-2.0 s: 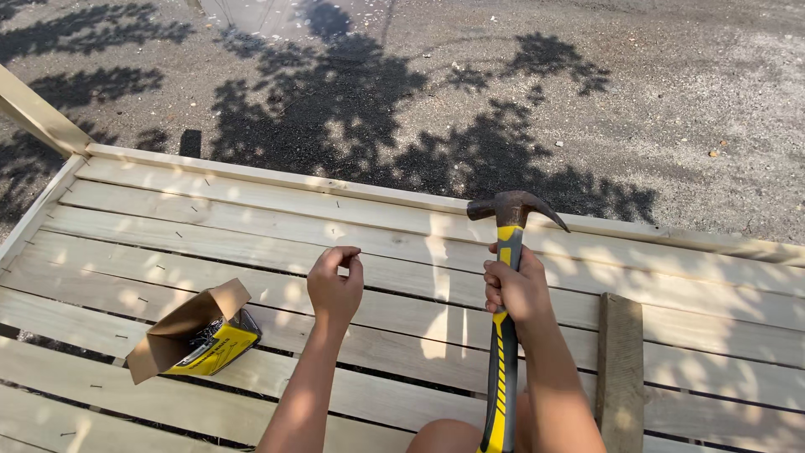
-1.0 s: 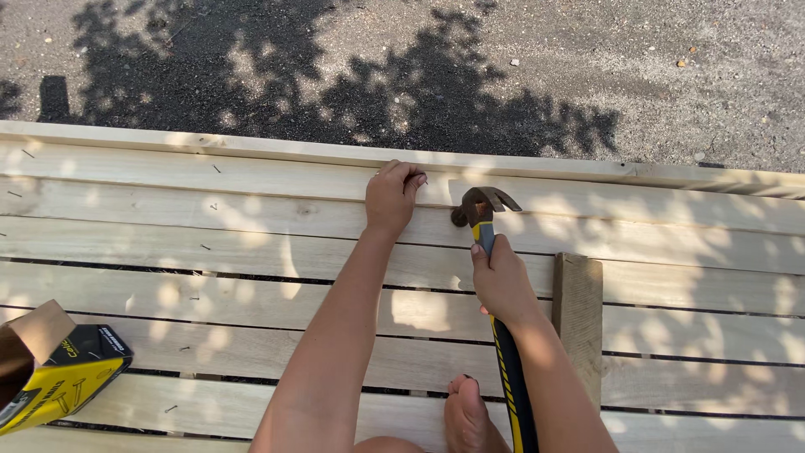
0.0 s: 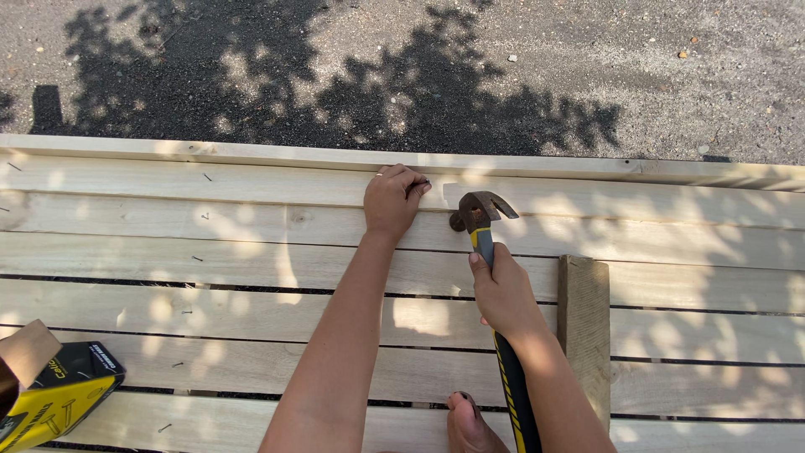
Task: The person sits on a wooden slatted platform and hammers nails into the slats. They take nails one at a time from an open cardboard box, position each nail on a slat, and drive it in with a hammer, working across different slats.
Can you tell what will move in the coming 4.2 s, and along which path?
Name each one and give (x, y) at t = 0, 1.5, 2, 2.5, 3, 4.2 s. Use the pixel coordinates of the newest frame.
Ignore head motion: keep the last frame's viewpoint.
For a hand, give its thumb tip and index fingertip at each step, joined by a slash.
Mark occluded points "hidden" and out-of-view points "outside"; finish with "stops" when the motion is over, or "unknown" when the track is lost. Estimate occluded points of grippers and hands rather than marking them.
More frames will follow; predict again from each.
yellow and black claw hammer: (493, 279) (476, 234) (400, 275) (116, 428) (139, 403) outside
left hand: (429, 185)/(423, 183) (404, 199)/(404, 192) (338, 217)/(331, 203) (48, 335)/(46, 326) (60, 327)/(75, 323) (110, 399)/(103, 381)
right hand: (471, 250)/(478, 266) (445, 182)/(454, 202) (368, 208)/(371, 221) (56, 429)/(73, 393) (90, 406)/(107, 378) outside/(358, 436)

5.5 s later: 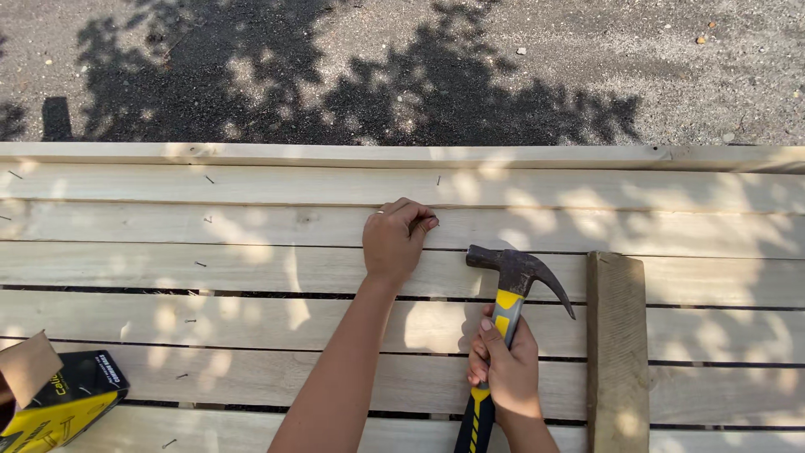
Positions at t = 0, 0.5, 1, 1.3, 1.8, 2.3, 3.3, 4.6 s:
yellow and black claw hammer: (501, 330) (500, 334) (500, 335) (501, 334) (492, 304) (503, 280) (412, 322) (429, 340)
left hand: (434, 218)/(428, 220) (433, 222)/(427, 223) (430, 222)/(428, 222) (435, 222)/(431, 223) (440, 226)/(433, 226) (424, 230)/(423, 227) (350, 259)/(346, 241) (294, 222)/(305, 216)
right hand: (484, 321)/(482, 315) (483, 322)/(481, 316) (482, 321)/(482, 313) (483, 319)/(483, 313) (478, 279)/(474, 282) (484, 264)/(492, 270) (386, 279)/(392, 291) (401, 307)/(402, 308)

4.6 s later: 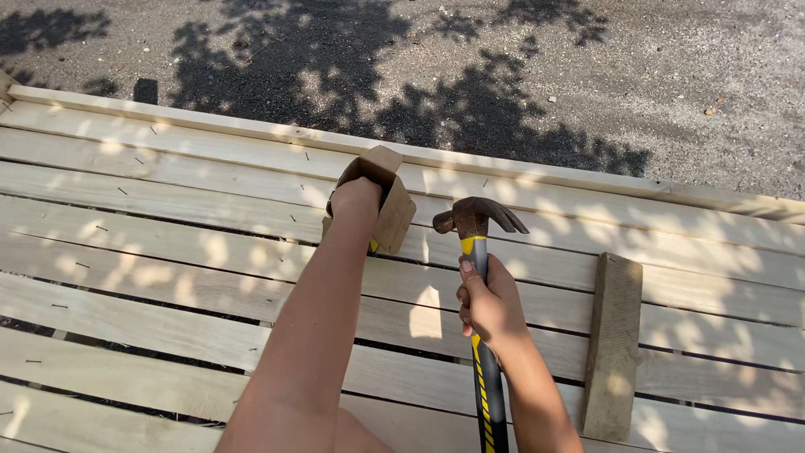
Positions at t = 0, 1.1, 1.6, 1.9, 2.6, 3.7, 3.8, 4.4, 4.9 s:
yellow and black claw hammer: (478, 289) (519, 324) (504, 319) (502, 323) (504, 319) (500, 307) (502, 306) (518, 297) (507, 309)
left hand: (366, 204)/(372, 202) (475, 251)/(465, 242) (470, 255)/(472, 221) (476, 254)/(471, 221) (478, 250)/(471, 234) (477, 257)/(473, 227) (475, 256)/(473, 227) (448, 281)/(452, 259) (429, 231)/(432, 224)
right hand: (462, 261)/(459, 266) (510, 302)/(509, 309) (493, 300)/(500, 310) (493, 301)/(500, 310) (494, 299)/(501, 307) (487, 288)/(496, 294) (489, 283)/(498, 292) (504, 284)/(508, 292) (494, 284)/(495, 300)

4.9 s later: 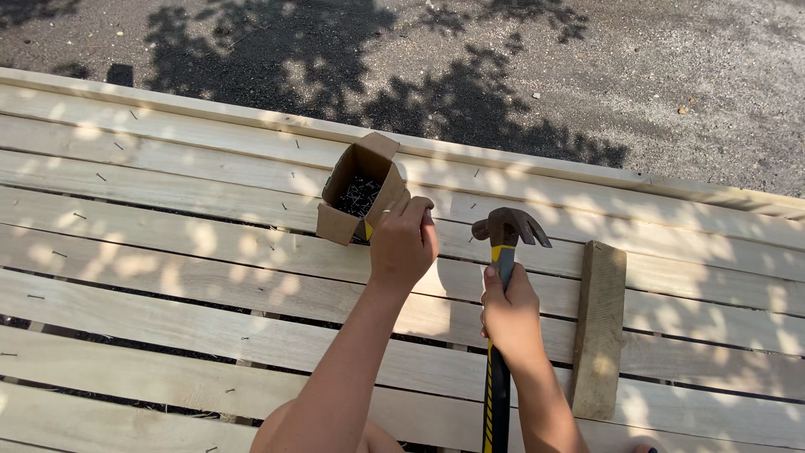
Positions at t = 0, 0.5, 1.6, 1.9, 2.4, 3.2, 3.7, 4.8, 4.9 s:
yellow and black claw hammer: (501, 292) (460, 283) (514, 338) (513, 343) (513, 350) (513, 349) (513, 350) (510, 343) (507, 344)
small metal nail: hidden hidden (443, 262) (458, 261) (465, 280) (470, 284) (467, 285) (475, 288) (472, 280)
left hand: (424, 217)/(427, 210) (366, 193)/(371, 193) (442, 267)/(439, 265) (459, 263)/(455, 261) (465, 281)/(462, 281) (472, 284)/(466, 284) (466, 284)/(462, 283) (474, 291)/(472, 288) (471, 281)/(468, 278)
right hand: (489, 268)/(489, 283) (443, 266)/(445, 276) (503, 322)/(509, 324) (500, 325)/(509, 329) (500, 326)/(510, 329) (500, 327)/(510, 330) (498, 334)/(507, 333) (501, 321)/(503, 331) (496, 320)/(502, 326)

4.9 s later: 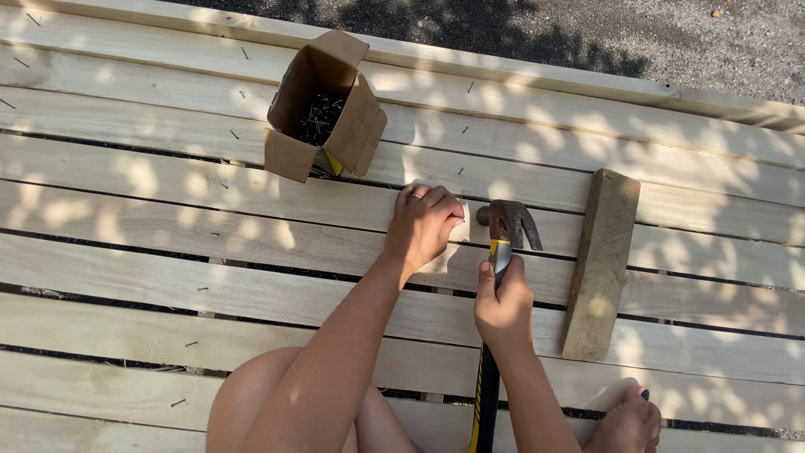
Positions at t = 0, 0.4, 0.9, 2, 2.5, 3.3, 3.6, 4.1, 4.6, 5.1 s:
yellow and black claw hammer: (497, 287) (496, 292) (494, 291) (484, 283) (494, 272) (490, 266) (511, 287) (505, 320) (497, 320) (499, 323)
small metal nail: (460, 218) (454, 210) (458, 217) (440, 204) (452, 217) stops
small metal nail: hidden hidden hidden hidden hidden hidden hidden (431, 244) (441, 261) (441, 260)
left hand: (460, 218)/(457, 216) (451, 208)/(453, 210) (454, 215)/(455, 213) (419, 214)/(436, 188) (418, 184)/(435, 172) (329, 104)/(335, 105) (313, 87)/(328, 74) (445, 245)/(440, 240) (442, 264)/(441, 261) (444, 260)/(441, 260)
right hand: (486, 262)/(493, 268) (484, 267)/(494, 271) (482, 268)/(490, 273) (468, 262)/(479, 262) (479, 250)/(481, 258) (474, 246)/(472, 255) (495, 264)/(494, 275) (488, 297)/(493, 311) (483, 296)/(493, 299) (483, 295)/(493, 292)

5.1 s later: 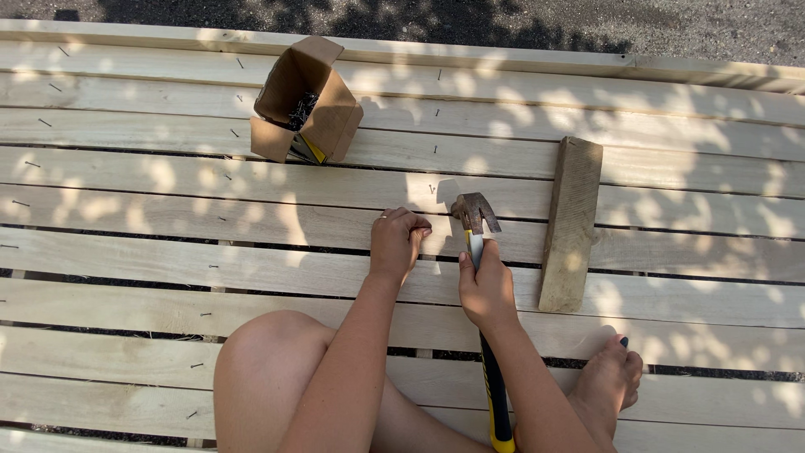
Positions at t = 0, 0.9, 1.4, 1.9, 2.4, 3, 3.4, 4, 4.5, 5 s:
yellow and black claw hammer: (479, 277) (467, 284) (463, 278) (460, 270) (459, 237) (432, 223) (438, 234) (493, 313) (491, 287) (480, 319)
left hand: (428, 227)/(426, 228) (432, 229)/(417, 204) (407, 224)/(408, 224) (409, 221)/(412, 216) (386, 172)/(384, 169) (318, 102)/(324, 103) (310, 91)/(309, 84) (396, 235)/(389, 233) (393, 227)/(386, 223) (391, 235)/(388, 236)
right hand: (462, 252)/(473, 250) (449, 270)/(462, 272) (443, 266)/(457, 261) (440, 253)/(452, 258) (443, 218)/(450, 228) (414, 209)/(419, 225) (421, 218)/(425, 231) (477, 291)/(480, 305) (471, 264)/(476, 279) (463, 297)/(473, 309)

